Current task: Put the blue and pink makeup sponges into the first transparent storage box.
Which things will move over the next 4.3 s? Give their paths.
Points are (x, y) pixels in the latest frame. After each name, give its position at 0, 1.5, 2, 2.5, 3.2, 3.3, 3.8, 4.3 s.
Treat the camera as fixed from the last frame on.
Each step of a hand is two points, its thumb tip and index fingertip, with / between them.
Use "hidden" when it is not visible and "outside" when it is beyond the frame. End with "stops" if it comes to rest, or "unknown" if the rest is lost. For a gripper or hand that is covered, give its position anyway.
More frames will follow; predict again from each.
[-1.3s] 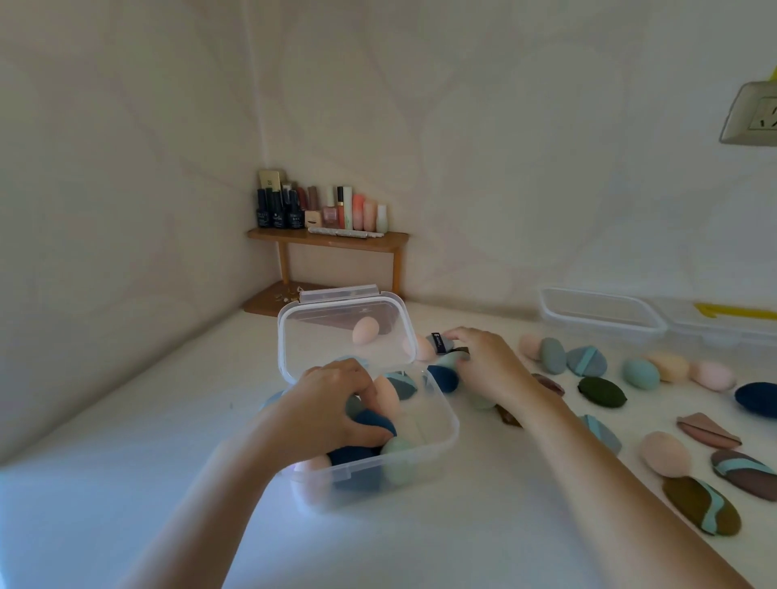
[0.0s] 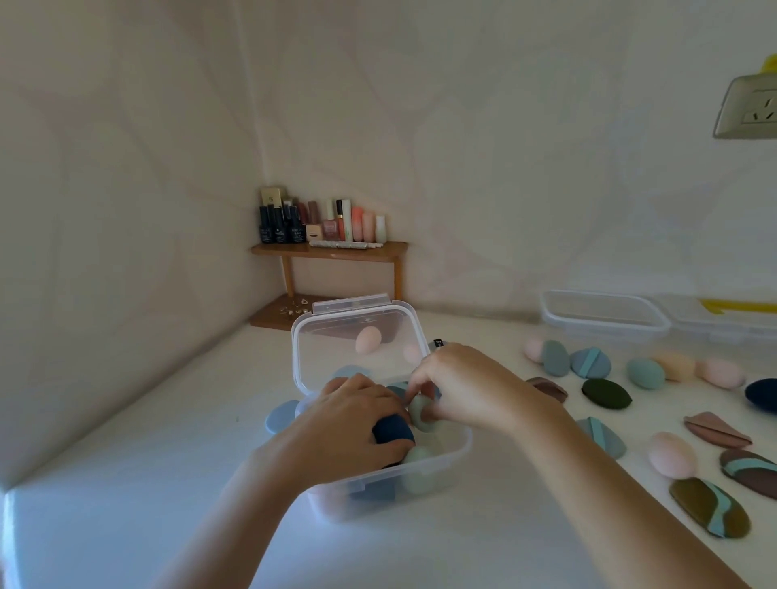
clear storage box with hinged lid: (386, 452) (335, 446) (366, 452) (455, 496) (520, 505) (526, 500) (547, 482) (552, 483)
light green makeup sponge: (421, 412) (733, 475) stops
pale pink makeup sponge: (368, 340) (367, 325) (436, 316) (532, 467) (589, 479) (590, 470) (598, 463) (598, 463)
left hand: (419, 434)/(418, 414) (371, 433)/(377, 420) (408, 437)/(415, 428) (508, 480)/(508, 458) (583, 491)/(569, 465) (590, 485)/(574, 448) (582, 458)/(604, 466) (629, 482)/(598, 462)
right hand: (421, 407)/(401, 401) (367, 344)/(359, 340) (432, 317)/(418, 301) (523, 466)/(504, 448) (603, 480)/(581, 470) (600, 467)/(586, 450) (670, 362)/(651, 358) outside/(776, 380)

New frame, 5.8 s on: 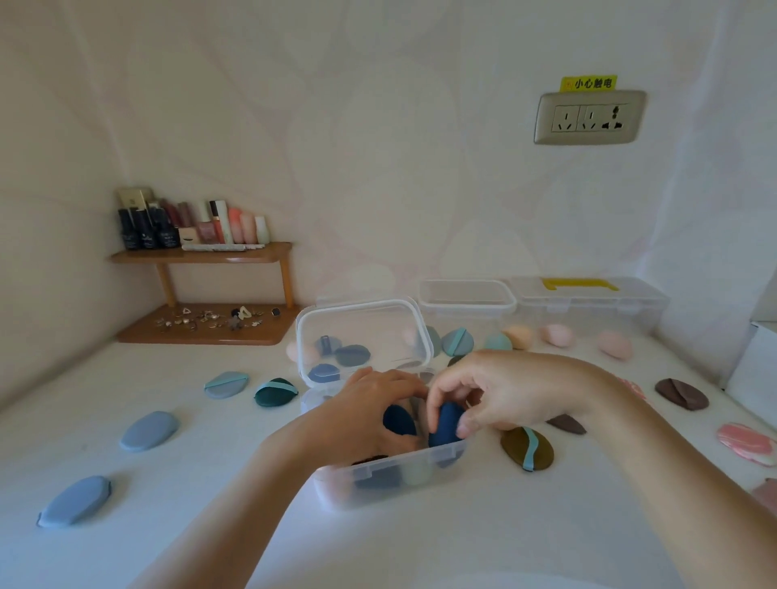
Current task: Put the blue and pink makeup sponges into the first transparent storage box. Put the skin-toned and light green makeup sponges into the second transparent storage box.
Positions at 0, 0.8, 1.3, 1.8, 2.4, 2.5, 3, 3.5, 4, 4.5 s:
clear storage box with hinged lid: (386, 452) (387, 455) (384, 453) (377, 451) (390, 452) (393, 453) (393, 448) (364, 314) (362, 292) (374, 305)
dark blue makeup sponge: (447, 430) (441, 463) (436, 469) (436, 469) (446, 463) (445, 464) (448, 459) (418, 313) (392, 306) (399, 318)
left hand: (432, 439)/(441, 403) (430, 456)/(440, 418) (304, 322)/(289, 307) (294, 318)/(325, 328) (356, 446)/(378, 380) (359, 449)/(377, 380) (407, 494)/(390, 382) (374, 339)/(365, 252) (359, 315)/(374, 258) (364, 323)/(388, 285)
right hand: (448, 432)/(425, 430) (433, 451)/(423, 450) (441, 427)/(429, 329) (448, 472)/(421, 352) (465, 479)/(409, 377) (454, 487)/(406, 381) (435, 483)/(407, 388) (492, 368)/(496, 346) (487, 363)/(494, 365) (487, 366)/(494, 372)

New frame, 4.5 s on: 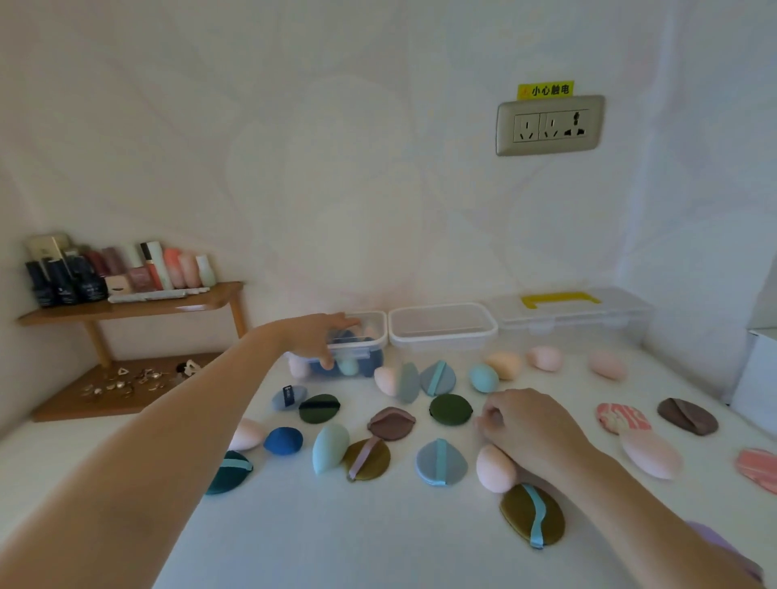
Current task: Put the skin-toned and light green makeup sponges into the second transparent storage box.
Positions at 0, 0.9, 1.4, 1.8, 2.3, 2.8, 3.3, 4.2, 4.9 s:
clear storage box with hinged lid: (442, 335) (445, 331) (452, 275) (384, 400) outside outside outside outside (138, 582)
left hand: (330, 367)/(355, 319) (436, 348)/(435, 325) (417, 305)/(415, 280) (327, 449)/(323, 407) outside outside/(390, 526) outside/(380, 530) (127, 416)/(183, 452) (5, 492)/(34, 468)
right hand: (474, 409)/(482, 413) (497, 396)/(507, 395) (511, 344)/(525, 329) (415, 569)/(475, 356) outside/(457, 429) outside/(388, 535) outside/(388, 516) outside/(331, 475) outside/(192, 446)

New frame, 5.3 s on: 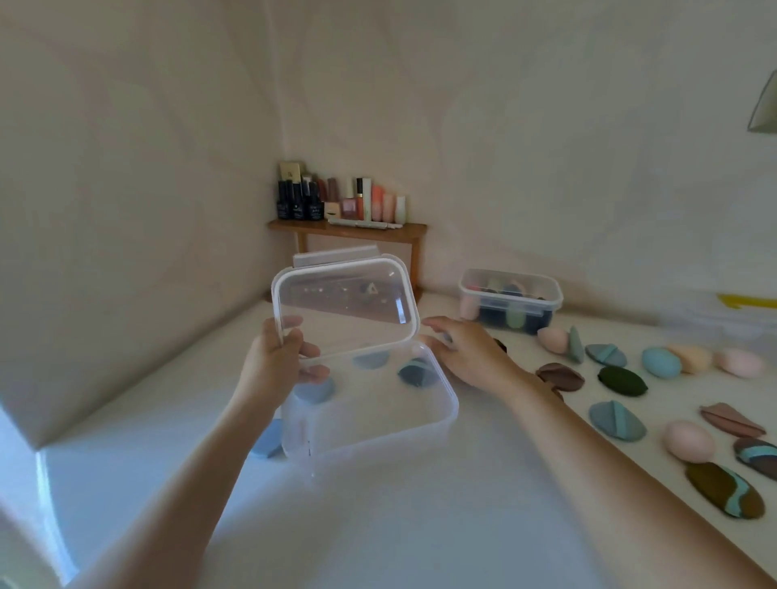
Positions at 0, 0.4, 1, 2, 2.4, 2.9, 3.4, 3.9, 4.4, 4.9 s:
clear storage box with hinged lid: (370, 413) (391, 420) (419, 426) (428, 418) (433, 417) (499, 433) (504, 436) (520, 442) (525, 437) (514, 445)
pale pink makeup sponge: (427, 336) (466, 298) (380, 414) (369, 395) (376, 396) (428, 398) (437, 400) (446, 403) (456, 406) (453, 408)
light green makeup sponge: (511, 376) (511, 376) (511, 376) (511, 376) (512, 373) (460, 411) (453, 429) stops
peach pink makeup sponge: (687, 442) (687, 442) (687, 442) (687, 442) (687, 442) (687, 442) (687, 442) (687, 442) (684, 443) (525, 418)
left hand: (291, 329)/(300, 319) (309, 347)/(322, 327) (353, 369)/(369, 360) (373, 395)/(398, 373) (380, 397)/(400, 367) (438, 402)/(437, 365) (439, 405)/(452, 363) (458, 426)/(483, 390) (460, 422)/(473, 392) (464, 421)/(471, 388)
right hand: (429, 338)/(422, 323) (464, 293)/(451, 273) (399, 404)/(371, 399) (492, 338)/(469, 348) (513, 380)/(493, 359) (462, 418)/(452, 395) (461, 435)/(451, 398) (470, 427)/(460, 401) (656, 418)/(685, 426) (514, 421)/(500, 383)

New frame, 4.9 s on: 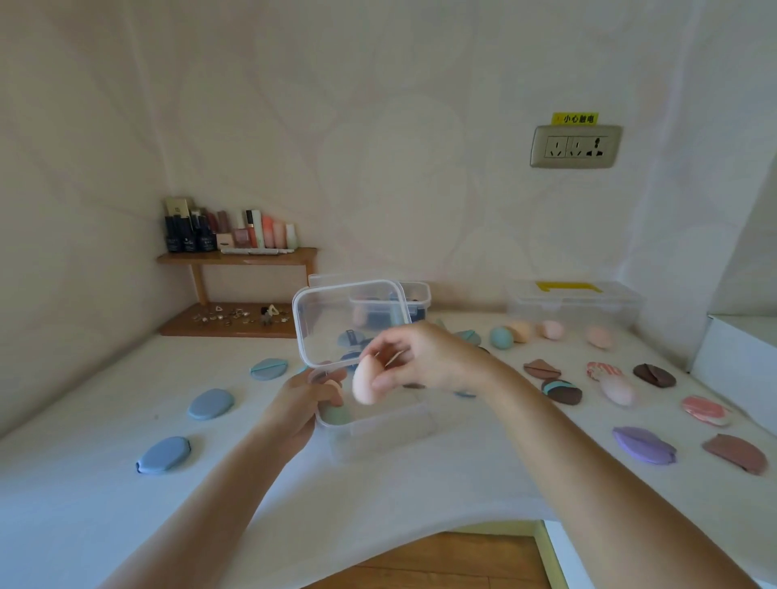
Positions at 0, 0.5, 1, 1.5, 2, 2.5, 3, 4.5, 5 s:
clear storage box with hinged lid: (379, 410) (382, 412) (385, 410) (402, 394) (412, 388) stops
pale pink makeup sponge: (333, 392) (338, 389) (343, 386) (348, 383) (352, 379) hidden hidden hidden hidden
light green makeup sponge: (334, 413) (332, 410) (330, 408) (347, 404) (363, 400) hidden hidden hidden hidden
peach pink makeup sponge: (368, 380) (338, 421) (341, 430) (366, 409) (409, 391) stops
mint teal makeup sponge: (501, 338) (501, 338) (501, 338) (495, 328) (489, 319) (482, 309) (385, 380) (383, 372) (391, 363)
beige makeup sponge: (521, 332) (521, 332) (521, 332) (521, 332) (521, 332) (521, 332) (521, 332) (509, 338) (404, 389)
left hand: (342, 401)/(351, 377) (332, 399)/(342, 377) (347, 393)/(354, 376) (355, 399)/(358, 367) (355, 375)/(351, 322) (373, 383)/(389, 402) (376, 390)/(383, 408) (391, 384)/(389, 393) (422, 372)/(401, 394)
right hand: (373, 390)/(362, 364) (343, 429)/(329, 412) (343, 429)/(341, 417) (400, 327)/(418, 333) (493, 337)/(490, 321) (475, 321)/(485, 299) (393, 386)/(379, 378) (512, 341)/(518, 341) (414, 400)/(397, 383)

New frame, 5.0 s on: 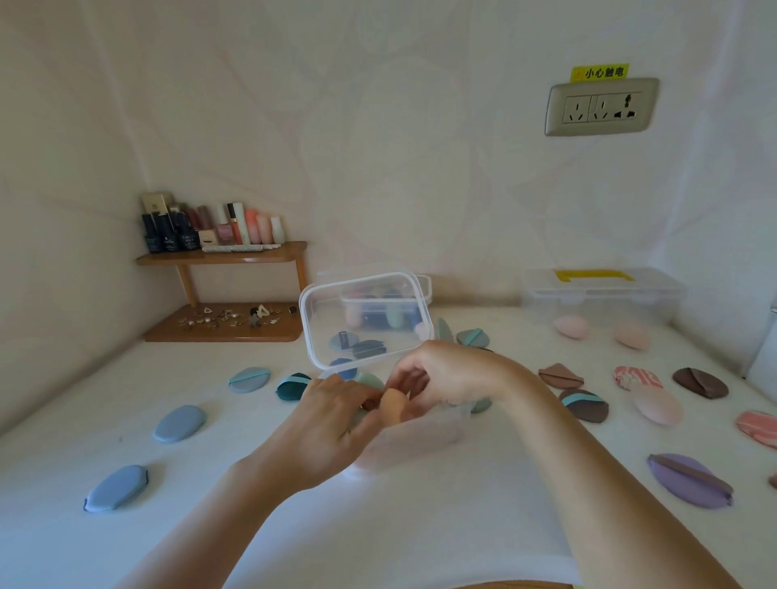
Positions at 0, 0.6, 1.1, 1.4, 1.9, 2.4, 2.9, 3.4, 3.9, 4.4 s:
clear storage box with hinged lid: (398, 415) (398, 415) (398, 415) (400, 406) (398, 410) (398, 410) (398, 410) (398, 410) (467, 430) (484, 432)
beige makeup sponge: (392, 407) (384, 403) (390, 413) (386, 410) (385, 409) (387, 411) (392, 406) (423, 420) (457, 435) (477, 418)
pale pink makeup sponge: (424, 332) (424, 332) (424, 332) (424, 332) (437, 330) (405, 361) (406, 419) (400, 429) (477, 469) (477, 469)
large pale pink makeup sponge: (657, 404) (657, 404) (657, 404) (657, 404) (657, 404) (657, 404) (657, 404) (657, 404) (657, 404) (648, 372)
left hand: (398, 401)/(385, 416) (375, 408)/(352, 432) (385, 403)/(403, 407) (385, 402)/(404, 402) (378, 402)/(401, 400) (381, 403)/(400, 403) (385, 399)/(401, 410) (380, 405)/(385, 420) (454, 431)/(471, 415) (487, 424)/(491, 382)
right hand: (402, 422)/(383, 400) (384, 416)/(390, 390) (410, 380)/(390, 395) (455, 305)/(441, 305) (443, 337)/(442, 329) (414, 370)/(396, 346) (405, 413)/(383, 403) (398, 414)/(388, 413) (570, 330)/(574, 335) (616, 366)/(630, 357)

